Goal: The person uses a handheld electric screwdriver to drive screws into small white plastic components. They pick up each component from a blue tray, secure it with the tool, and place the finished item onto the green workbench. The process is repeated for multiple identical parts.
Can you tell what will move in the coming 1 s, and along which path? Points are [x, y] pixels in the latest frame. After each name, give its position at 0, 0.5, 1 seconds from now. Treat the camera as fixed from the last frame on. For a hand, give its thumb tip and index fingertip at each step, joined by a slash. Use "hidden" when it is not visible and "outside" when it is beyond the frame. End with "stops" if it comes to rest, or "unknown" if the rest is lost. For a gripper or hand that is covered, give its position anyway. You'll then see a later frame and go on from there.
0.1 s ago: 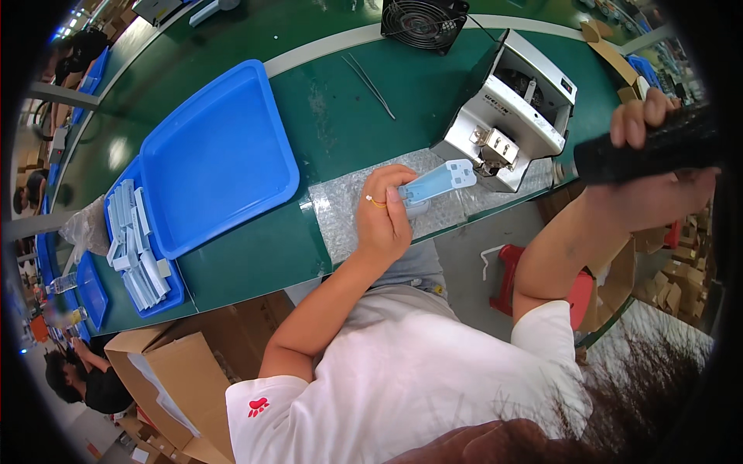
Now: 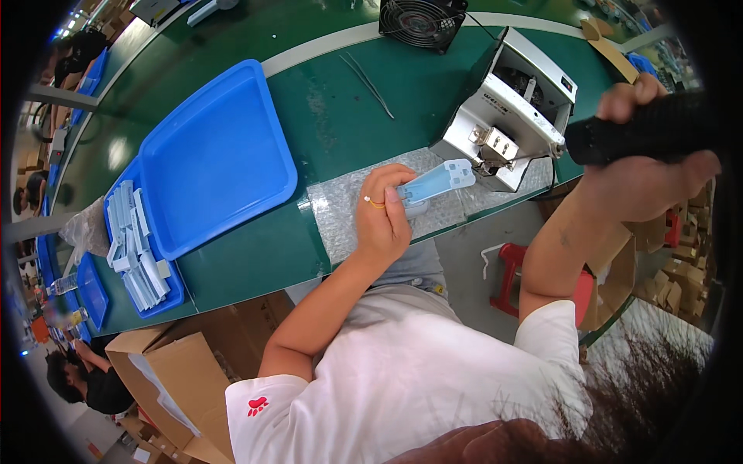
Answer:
black electric screwdriver: [639, 131] [605, 206] [576, 170]
light blue plastic component: [435, 182] [446, 194] [452, 196]
right hand: [713, 180]/[654, 86] [698, 274]/[664, 155] [680, 275]/[613, 108]

